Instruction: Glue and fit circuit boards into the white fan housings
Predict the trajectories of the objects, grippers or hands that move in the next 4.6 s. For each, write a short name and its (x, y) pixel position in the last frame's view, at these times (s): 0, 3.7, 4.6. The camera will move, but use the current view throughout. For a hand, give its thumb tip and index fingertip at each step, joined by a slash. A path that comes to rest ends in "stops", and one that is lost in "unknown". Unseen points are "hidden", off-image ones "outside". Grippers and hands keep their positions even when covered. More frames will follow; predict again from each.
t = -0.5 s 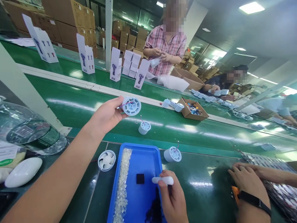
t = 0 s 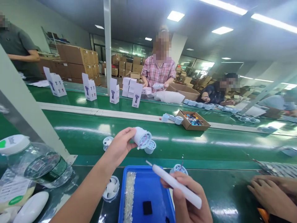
white pen-shaped electric screwdriver: (176, 185) (162, 193) (153, 188)
pale blue fan housing: (142, 138) (137, 141) (151, 146)
pale blue fan housing: (108, 143) (108, 143) (124, 124)
left hand: (137, 128)/(139, 133) (138, 142)/(135, 143) (115, 117)/(121, 118)
right hand: (178, 188)/(176, 181) (158, 194)/(160, 190) (153, 190)/(149, 184)

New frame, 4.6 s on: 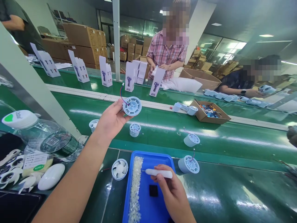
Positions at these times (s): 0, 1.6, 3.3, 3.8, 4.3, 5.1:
white pen-shaped electric screwdriver: (159, 173) (190, 199) hidden hidden (206, 183) (230, 172)
pale blue fan housing: (132, 107) (138, 110) (142, 117) (143, 116) (145, 118) (163, 145)
left hand: (122, 100)/(128, 100) (130, 103)/(135, 105) (136, 109)/(140, 109) (135, 109)/(138, 107) (145, 108)/(145, 108) (158, 146)/(176, 141)
right hand: (159, 175)/(155, 169) (183, 192)/(186, 200) unknown

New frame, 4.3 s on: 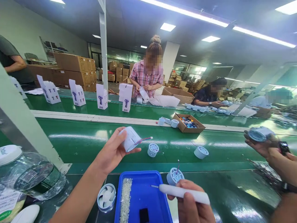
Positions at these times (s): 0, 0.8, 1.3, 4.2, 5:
white pen-shaped electric screwdriver: (184, 193) (189, 176) (191, 189) hidden (171, 176)
pale blue fan housing: (130, 139) (150, 163) (151, 163) hidden hidden
pale blue fan housing: hidden (129, 149) (129, 149) (151, 154) (161, 150)
left hand: (128, 131)/(129, 130) (143, 164)/(157, 156) (148, 166)/(157, 156) (155, 150)/(153, 148) (153, 139)/(153, 142)
right hand: (192, 192)/(187, 187) (204, 159)/(190, 175) (195, 160)/(181, 178) unknown

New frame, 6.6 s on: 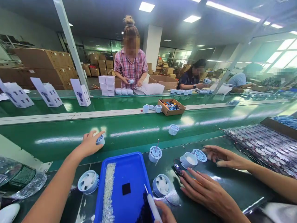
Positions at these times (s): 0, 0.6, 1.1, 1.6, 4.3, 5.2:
white pen-shaped electric screwdriver: (154, 208) (133, 172) (133, 174) hidden (149, 164) (124, 164)
pale blue fan housing: (100, 141) (143, 135) stops
pale blue fan housing: (88, 182) (79, 179) (69, 131) (89, 128) (117, 138) hidden
left hand: (104, 143)/(105, 133) (87, 185)/(90, 168) (66, 123)/(73, 123) (90, 117)/(98, 119) (122, 132)/(123, 138) unknown
right hand: (187, 183)/(184, 176) (133, 172)/(131, 170) (131, 176)/(130, 177) unknown

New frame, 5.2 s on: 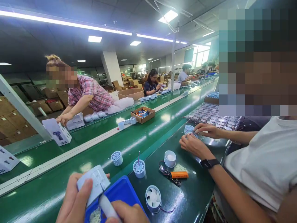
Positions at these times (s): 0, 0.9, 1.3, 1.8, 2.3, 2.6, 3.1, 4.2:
white pen-shaped electric screwdriver: (109, 209) outside outside outside outside outside outside hidden
pale blue fan housing: (153, 198) (152, 189) (81, 170) (74, 170) (74, 167) (72, 168) (86, 170) (96, 173)
right hand: (183, 145)/(183, 144) (173, 168)/(179, 171) outside outside outside outside outside unknown

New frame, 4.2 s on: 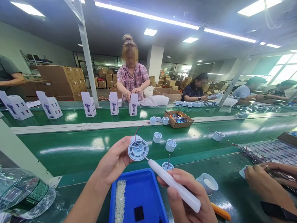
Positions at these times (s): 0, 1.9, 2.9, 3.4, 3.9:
pale blue fan housing: (138, 149) (138, 155) (172, 178) (180, 186) (186, 192)
pale blue open fan shell: (207, 183) (207, 183) (207, 183) (207, 183) (210, 191)
left hand: (133, 138)/(137, 139) (146, 164)/(142, 158) (165, 186)/(173, 171) unknown

